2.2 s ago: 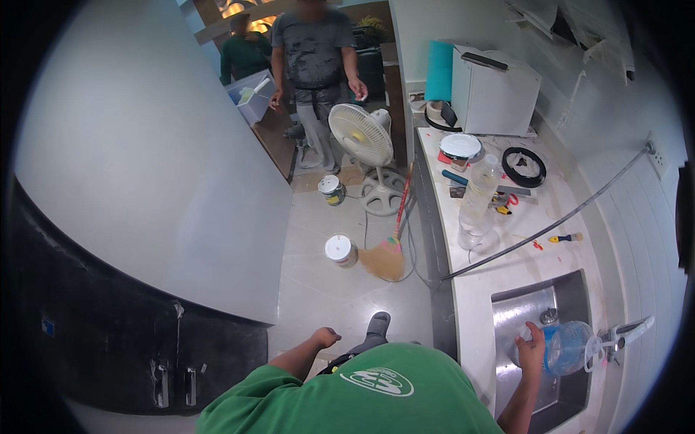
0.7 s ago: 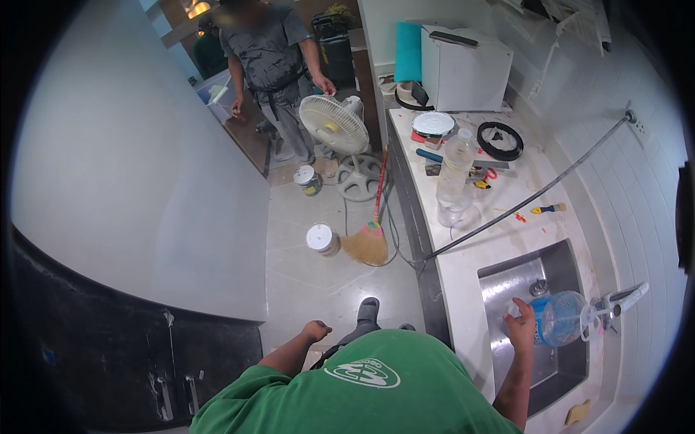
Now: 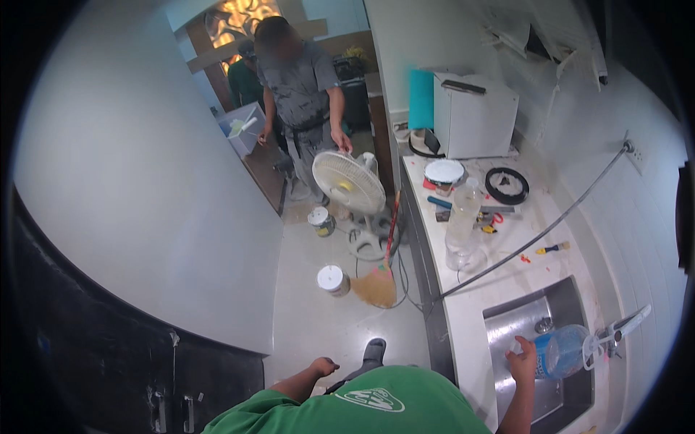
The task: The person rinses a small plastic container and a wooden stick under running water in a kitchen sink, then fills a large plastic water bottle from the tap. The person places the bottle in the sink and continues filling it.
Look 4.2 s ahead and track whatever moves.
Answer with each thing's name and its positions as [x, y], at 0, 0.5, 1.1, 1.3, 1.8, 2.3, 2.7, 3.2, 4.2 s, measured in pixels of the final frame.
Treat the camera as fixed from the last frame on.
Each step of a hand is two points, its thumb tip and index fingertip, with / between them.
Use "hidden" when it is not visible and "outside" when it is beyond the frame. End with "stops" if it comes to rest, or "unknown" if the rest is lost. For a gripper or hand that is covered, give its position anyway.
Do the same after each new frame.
left hand: [339, 366]/[334, 370] [338, 355]/[337, 352] [339, 336]/[339, 335] [337, 346]/[337, 346] [339, 357]/[333, 360] [339, 357]/[333, 358] [340, 356]/[335, 358] [336, 357]/[332, 360] [334, 361]/[329, 362]

